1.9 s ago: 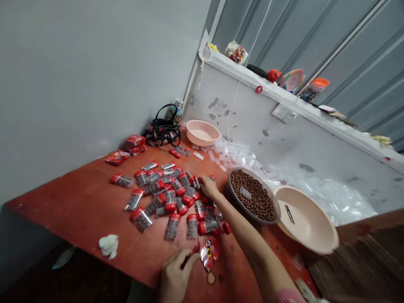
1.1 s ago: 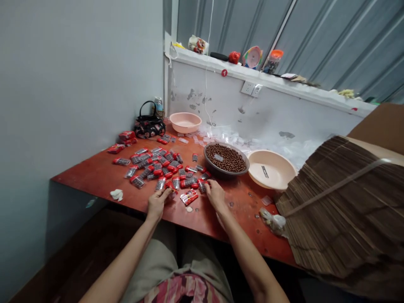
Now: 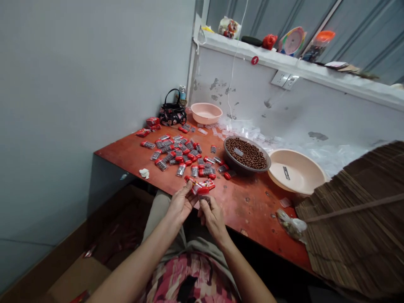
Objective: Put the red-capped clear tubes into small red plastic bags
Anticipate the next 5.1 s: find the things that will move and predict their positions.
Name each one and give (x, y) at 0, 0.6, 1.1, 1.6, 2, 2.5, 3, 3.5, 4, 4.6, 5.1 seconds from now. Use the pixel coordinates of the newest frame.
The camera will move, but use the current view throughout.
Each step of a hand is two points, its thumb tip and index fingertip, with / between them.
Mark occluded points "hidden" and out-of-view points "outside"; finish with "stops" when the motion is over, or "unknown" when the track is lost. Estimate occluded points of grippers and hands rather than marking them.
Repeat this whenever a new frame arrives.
small red plastic bag: (191, 183) (203, 175) (209, 173) (212, 176) (210, 180) (203, 181) (201, 184) (199, 186) (192, 189) hidden hidden
red-capped clear tube: (204, 196) (210, 186) (214, 184) (215, 187) (213, 189) (207, 191) (204, 194) (202, 196) hidden hidden hidden
left hand: (191, 184)/(192, 184) (207, 182)/(206, 180) (213, 181)/(214, 181) (215, 183)/(218, 189) (213, 186)/(215, 190) (207, 185)/(210, 186) (202, 186)/(207, 187) (200, 188)/(204, 190) (196, 194)/(198, 199) (201, 191)/(201, 182) (206, 185)/(210, 183)
right hand: (203, 201)/(201, 204) (208, 195)/(206, 196) (212, 190)/(210, 193) (216, 192)/(213, 197) (214, 192)/(211, 198) (214, 195)/(209, 196) (208, 198)/(209, 202) (205, 199)/(207, 204) (198, 195)/(202, 198) (212, 193)/(212, 199) (218, 187)/(218, 193)

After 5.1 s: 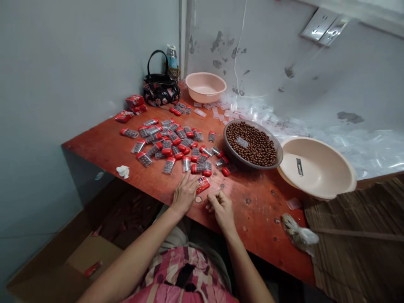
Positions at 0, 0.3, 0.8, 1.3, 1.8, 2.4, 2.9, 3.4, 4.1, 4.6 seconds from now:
small red plastic bag: (202, 185) (202, 185) (200, 187) (189, 188) (190, 190) (186, 187) (188, 180) (193, 181) (200, 179) (197, 180)
red-capped clear tube: (229, 170) (229, 170) (229, 170) (229, 170) (229, 170) (227, 172) (202, 196) stops
left hand: (198, 187)/(204, 183) (160, 177)/(157, 164) (178, 185)/(182, 173) (187, 194)/(189, 185) (188, 195)/(187, 182) (186, 186)/(187, 190) (187, 180)/(186, 180) (196, 182)/(196, 184) (205, 189)/(205, 193) (203, 189)/(203, 193)
right hand: (212, 195)/(210, 202) (210, 198)/(210, 204) (210, 192)/(208, 190) (198, 182)/(193, 178) (198, 185)/(199, 179) (233, 172)/(228, 166) (205, 203)/(202, 200) (206, 201)/(204, 200) stops

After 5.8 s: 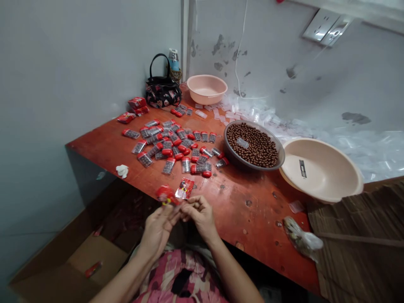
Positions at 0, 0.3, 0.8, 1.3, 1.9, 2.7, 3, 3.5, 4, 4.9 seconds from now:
small red plastic bag: (184, 189) (184, 189) (188, 186) (184, 191) (173, 182) (173, 178) (175, 175) (180, 175) (183, 175) (179, 177)
red-capped clear tube: hidden hidden hidden hidden (201, 157) (182, 191) (186, 187) (187, 192) (188, 192) (185, 194)
left hand: (168, 206)/(175, 205) (168, 203)/(169, 192) (185, 193)/(189, 185) (185, 192)/(186, 195) (172, 180)/(172, 180) (172, 177)/(171, 177) (177, 178)/(178, 178) (184, 183)/(187, 182) (187, 185)/(190, 184) (184, 184)/(186, 185)
right hand: (188, 206)/(192, 203) (200, 199)/(199, 201) (194, 193)/(197, 185) (196, 180)/(194, 176) (197, 158)/(205, 156) (185, 192)/(185, 187) (190, 192)/(189, 186) (190, 192)/(189, 189) (191, 191)/(189, 189) (190, 196)/(191, 190)

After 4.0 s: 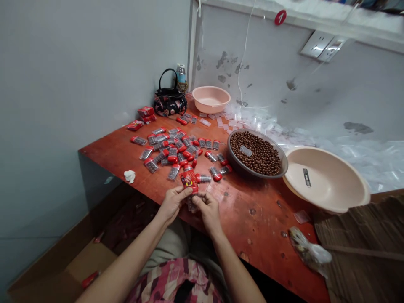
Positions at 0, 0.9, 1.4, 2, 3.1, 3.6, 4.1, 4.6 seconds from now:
small red plastic bag: (189, 181) (184, 183) (185, 187) (175, 195) (164, 208) hidden hidden hidden
left hand: (192, 190)/(195, 190) (190, 190)/(191, 191) (189, 196)/(191, 196) (180, 205)/(183, 207) (171, 216)/(176, 215) (153, 219)/(152, 208) (187, 199)/(190, 191) (184, 199)/(185, 192)
right hand: (196, 197)/(194, 195) (195, 202)/(196, 196) (194, 205)/(196, 200) (183, 214)/(187, 211) (173, 222)/(180, 219) (187, 212)/(189, 214) (198, 201)/(198, 201) (192, 195)/(191, 190)

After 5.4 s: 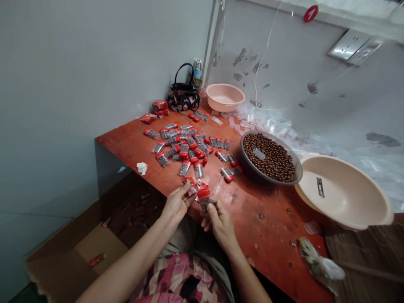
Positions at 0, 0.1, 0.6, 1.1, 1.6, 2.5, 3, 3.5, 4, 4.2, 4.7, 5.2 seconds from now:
small red plastic bag: (189, 186) (191, 184) (198, 182) (198, 183) (196, 183) (194, 189) (190, 194) (181, 200) hidden hidden hidden hidden
red-capped clear tube: (205, 199) (201, 200) (205, 199) (205, 199) (203, 198) (200, 205) (198, 207) hidden hidden hidden hidden hidden
left hand: (189, 184)/(189, 186) (191, 184)/(191, 185) (201, 189)/(201, 190) (202, 194)/(202, 201) (201, 194)/(200, 201) (201, 201)/(198, 211) (197, 205)/(197, 216) (182, 210)/(185, 215) (197, 198)/(199, 186) (197, 193)/(201, 187) (200, 196)/(200, 188) (194, 191)/(192, 195)
right hand: (212, 203)/(206, 201) (207, 207)/(203, 204) (209, 206)/(205, 202) (209, 205)/(204, 203) (206, 206)/(204, 201) (206, 207)/(206, 205) (206, 208)/(203, 206) (193, 210)/(196, 207) (208, 206)/(206, 208) (210, 203)/(208, 204) (207, 193)/(207, 188) (230, 176)/(222, 172)

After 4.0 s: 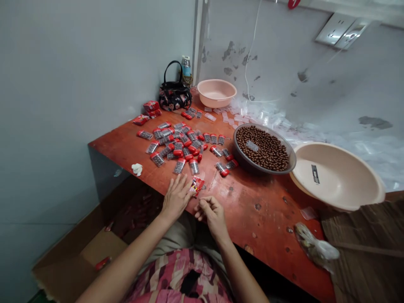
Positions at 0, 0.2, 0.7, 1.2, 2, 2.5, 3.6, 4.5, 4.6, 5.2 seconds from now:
small red plastic bag: (197, 185) (197, 185) (199, 189) (188, 187) (195, 179) (201, 181) (200, 188) (198, 180) (197, 180) (198, 184)
red-capped clear tube: (222, 169) (222, 169) (222, 169) (219, 172) (202, 195) (203, 197) (193, 198) (199, 197) (199, 199) (200, 202)
left hand: (193, 193)/(194, 182) (193, 189)/(197, 183) (195, 192)/(195, 184) (188, 187)/(187, 191) (195, 181)/(196, 184) (202, 189)/(204, 191) (201, 199)/(201, 198) (198, 188)/(199, 193) (198, 189)/(200, 194) (199, 192)/(204, 198)
right hand: (203, 200)/(202, 202) (205, 197)/(203, 198) (201, 188)/(202, 183) (224, 169)/(216, 167) (202, 201)/(201, 202) (202, 203)/(202, 203) (215, 183)/(212, 182) (203, 204)/(204, 202) (203, 204)/(204, 204) (203, 206)/(205, 207)

